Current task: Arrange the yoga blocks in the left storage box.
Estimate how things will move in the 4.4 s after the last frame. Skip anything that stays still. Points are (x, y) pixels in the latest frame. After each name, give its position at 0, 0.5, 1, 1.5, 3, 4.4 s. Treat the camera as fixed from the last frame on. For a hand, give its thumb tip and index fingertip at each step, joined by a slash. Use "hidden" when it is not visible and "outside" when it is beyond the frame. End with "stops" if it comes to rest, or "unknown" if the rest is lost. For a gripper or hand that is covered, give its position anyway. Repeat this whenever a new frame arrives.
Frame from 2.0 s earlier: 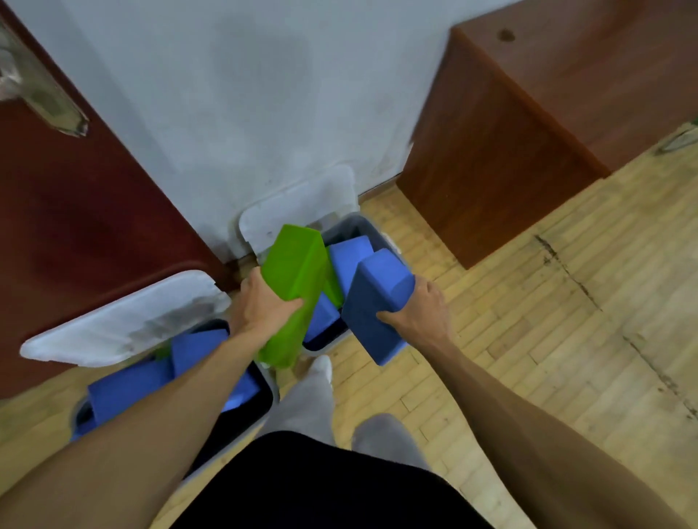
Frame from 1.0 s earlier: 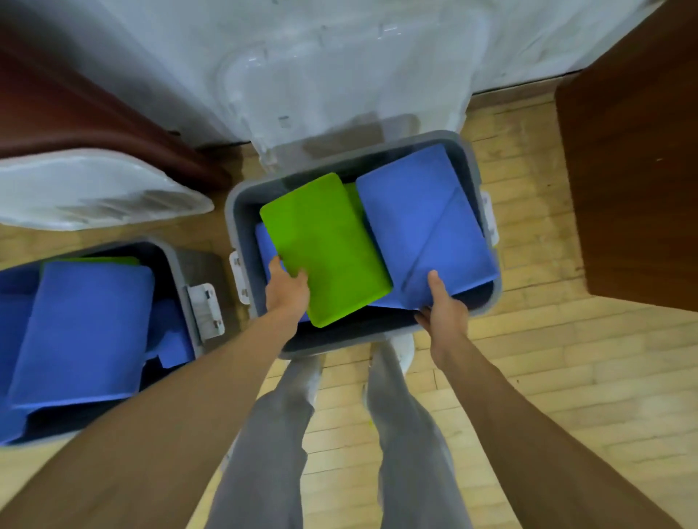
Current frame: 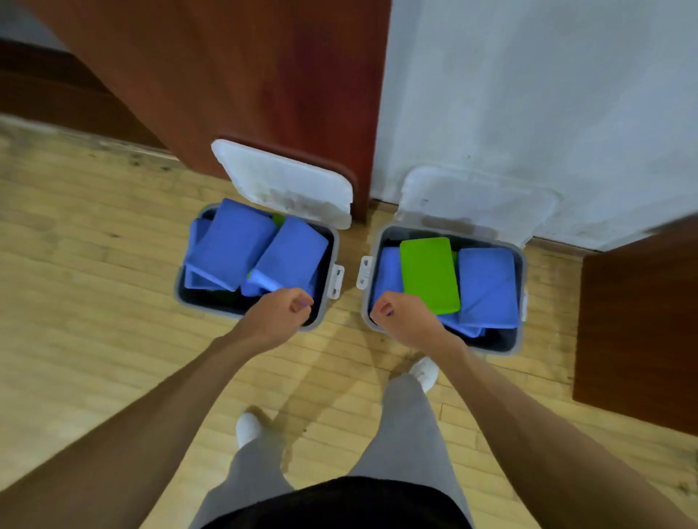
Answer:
blue yoga block: (230, 243) (230, 243) (230, 243) (243, 245) (266, 243) (333, 283)
blue yoga block: (290, 255) (290, 255) (290, 255) (285, 250) (263, 269) hidden
left hand: (309, 305)/(312, 303) (110, 336)/(117, 334) (209, 279)/(210, 268) (209, 252)/(208, 242) (234, 251)/(240, 237) (278, 258)/(287, 256)
right hand: (379, 312)/(380, 319) (215, 339)/(224, 337) (258, 294)/(277, 274) (270, 279)/(287, 262) (269, 260)/(277, 251) (294, 278)/(297, 268)

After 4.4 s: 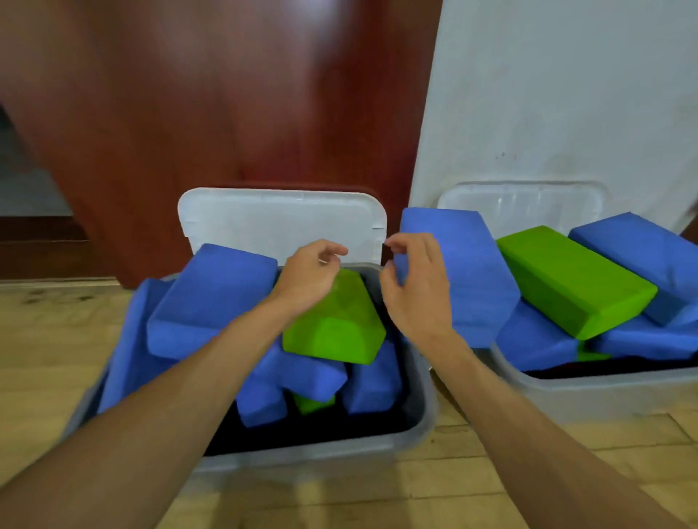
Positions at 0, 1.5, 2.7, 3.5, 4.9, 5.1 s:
blue yoga block: (213, 299) (251, 339) (263, 307) (442, 255) (478, 223) (478, 223)
green yoga block: (336, 320) (248, 280) (253, 236) (449, 180) (501, 152) (501, 152)
blue yoga block: (131, 349) (131, 349) (131, 349) (131, 349) (179, 353) (178, 353)
blue yoga block: (303, 373) (303, 373) (303, 373) (303, 373) (282, 342) (278, 342)
left hand: (335, 258)/(350, 253) (177, 285)/(192, 288) (161, 268)/(187, 266) (414, 185)/(441, 195) (178, 372)/(116, 350) (176, 382)/(120, 350)
right hand: (391, 262)/(390, 240) (263, 285)/(285, 292) (259, 239)/(267, 239) (547, 155)/(525, 173) (280, 392)/(303, 326) (268, 376)/(297, 318)

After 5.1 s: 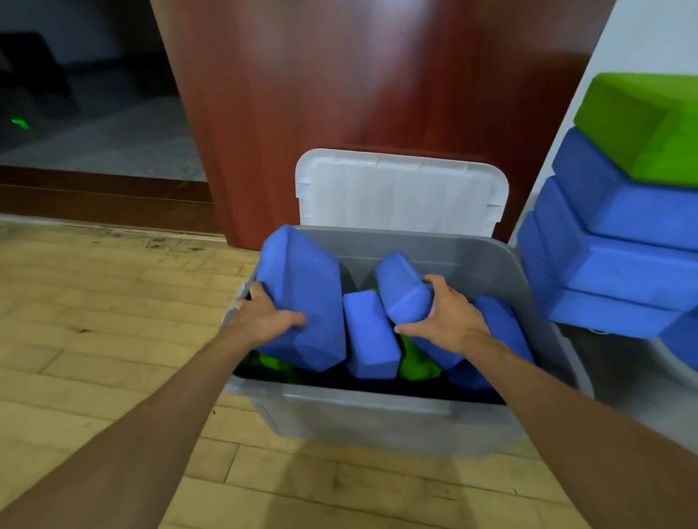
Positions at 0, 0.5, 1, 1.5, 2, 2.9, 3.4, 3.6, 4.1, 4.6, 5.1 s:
blue yoga block: (301, 297) (315, 295) (342, 295) (319, 298) (319, 298) (319, 298) (319, 298) (319, 298) (319, 298) (312, 289) (322, 264)
blue yoga block: (408, 297) (432, 281) (443, 295) (453, 282) (439, 274) (446, 324) (457, 329) (459, 333) (463, 342) (462, 354) (454, 354)
blue yoga block: (499, 333) (499, 333) (499, 333) (499, 333) (490, 349) (512, 358) (507, 364) (511, 365) (505, 343) stops
green yoga block: (417, 360) (417, 360) (417, 360) (417, 360) (417, 360) (417, 360) (417, 360) (417, 360) (417, 360) (417, 360) (388, 360)
left hand: (309, 317)/(257, 283) (344, 271)/(312, 238) (369, 281)/(340, 257) (449, 286)/(430, 257) (461, 290)/(422, 258) (474, 314)/(445, 317) (476, 299)/(451, 277) (475, 304)/(463, 279) (476, 312)/(470, 297) (344, 321)/(360, 287) (348, 269)/(354, 248)
right hand: (396, 328)/(423, 277) (424, 254)/(463, 235) (421, 273)/(464, 243) (468, 248)/(492, 256) (472, 347)/(491, 301) (480, 356)/(503, 305) (512, 351)/(507, 326) (515, 344)/(506, 328) (494, 293)/(488, 304) (451, 293)/(450, 285) (355, 313)/(375, 290)

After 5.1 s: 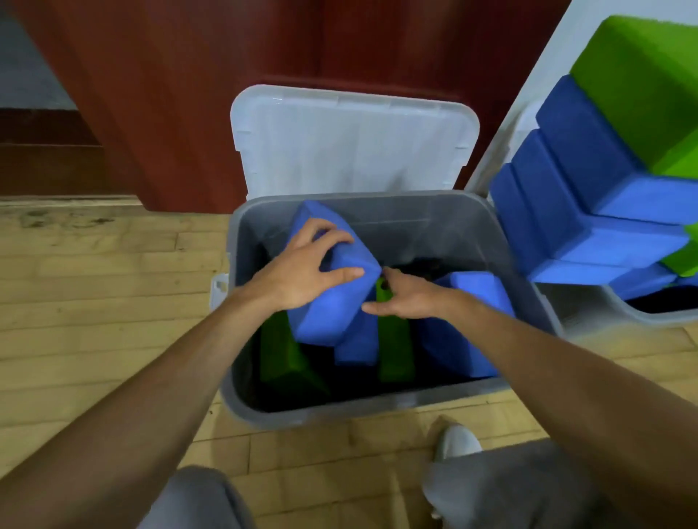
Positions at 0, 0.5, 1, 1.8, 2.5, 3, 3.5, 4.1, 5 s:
blue yoga block: (330, 275) (306, 274) (283, 280) (283, 280) (283, 280) (283, 280) (283, 280) (283, 280) (279, 306)
blue yoga block: (464, 333) (464, 333) (465, 332) (452, 344) (456, 330) (453, 316) (448, 307) (460, 324) (461, 333)
blue yoga block: (358, 340) (358, 340) (365, 306) (348, 326) (368, 323) (371, 332) (370, 342) stops
blue yoga block: (489, 292) (489, 292) (489, 292) (489, 292) (489, 292) (489, 292) (504, 325) (501, 329) (504, 341)
green yoga block: (394, 340) (396, 330) (400, 325) (390, 327) (406, 323) (416, 330) stops
left hand: (357, 272)/(353, 240) (273, 281)/(302, 264) (365, 365)/(376, 290) (355, 306)/(345, 274) (373, 297)/(352, 276) (393, 323)/(363, 281) (447, 302)/(413, 272) (462, 313)/(437, 297) (295, 250)/(276, 223)
right hand: (362, 308)/(370, 272) (393, 311)/(386, 296) (441, 292)/(446, 267) (357, 270)/(374, 263) (423, 347)/(411, 298) (425, 290)/(426, 257) (473, 292)/(458, 262) (460, 310)/(476, 275) (373, 304)/(363, 286)

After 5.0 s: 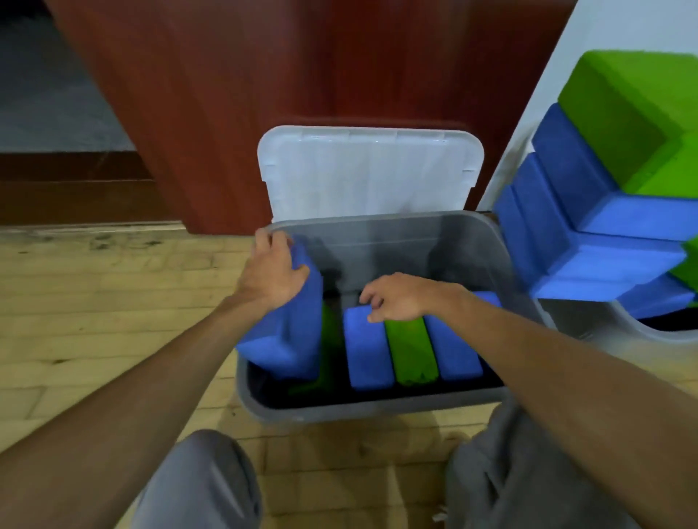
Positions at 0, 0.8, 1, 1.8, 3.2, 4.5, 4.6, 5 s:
blue yoga block: (286, 314) (333, 270) (373, 243) (379, 253) (373, 246) (318, 273) (317, 274) (321, 287)
green yoga block: (325, 354) (325, 354) (325, 354) (323, 340) (329, 356) (327, 350) stops
left hand: (303, 266)/(288, 243) (363, 221)/(317, 209) (356, 212)/(349, 214) (336, 352)/(316, 344) (345, 318)/(330, 316) (314, 297)/(307, 300) (312, 299)/(304, 304) (332, 243)/(334, 237)
right hand: (370, 315)/(364, 299) (334, 285)/(335, 273) (361, 248)/(374, 232) (388, 254)/(403, 229) (359, 250)/(403, 207) (321, 289)/(340, 280) (320, 289)/(339, 281) (382, 256)/(376, 255)

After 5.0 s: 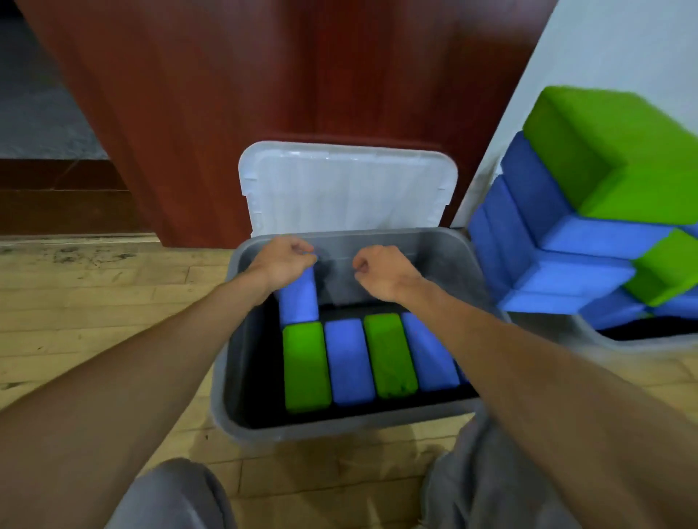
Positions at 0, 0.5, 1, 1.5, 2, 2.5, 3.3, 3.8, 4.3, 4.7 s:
blue yoga block: (573, 218) (573, 218) (577, 231) (545, 149) (426, 195) (397, 222) (367, 271) (379, 277) (379, 279) (407, 265)
green yoga block: (613, 153) (613, 153) (588, 158) (490, 88) (378, 169) (348, 230) (328, 277) (341, 284) (347, 284) (373, 271)
left hand: (312, 259)/(313, 253) (554, 164)/(541, 155) (611, 142)/(564, 141) (457, 94)/(483, 114) (334, 165)/(329, 197) (334, 198)/(328, 215) (335, 276)/(323, 283) (349, 294)/(322, 278) (345, 297)/(341, 281) (407, 244)/(410, 236)
right hand: (361, 271)/(355, 271) (640, 148)/(654, 126) (693, 166)/(681, 209) (591, 67)/(636, 66) (429, 142)/(465, 153) (403, 183)/(399, 186) (372, 266)/(380, 262) (387, 278)/(396, 270) (385, 287)/(399, 277) (473, 222)/(461, 214)

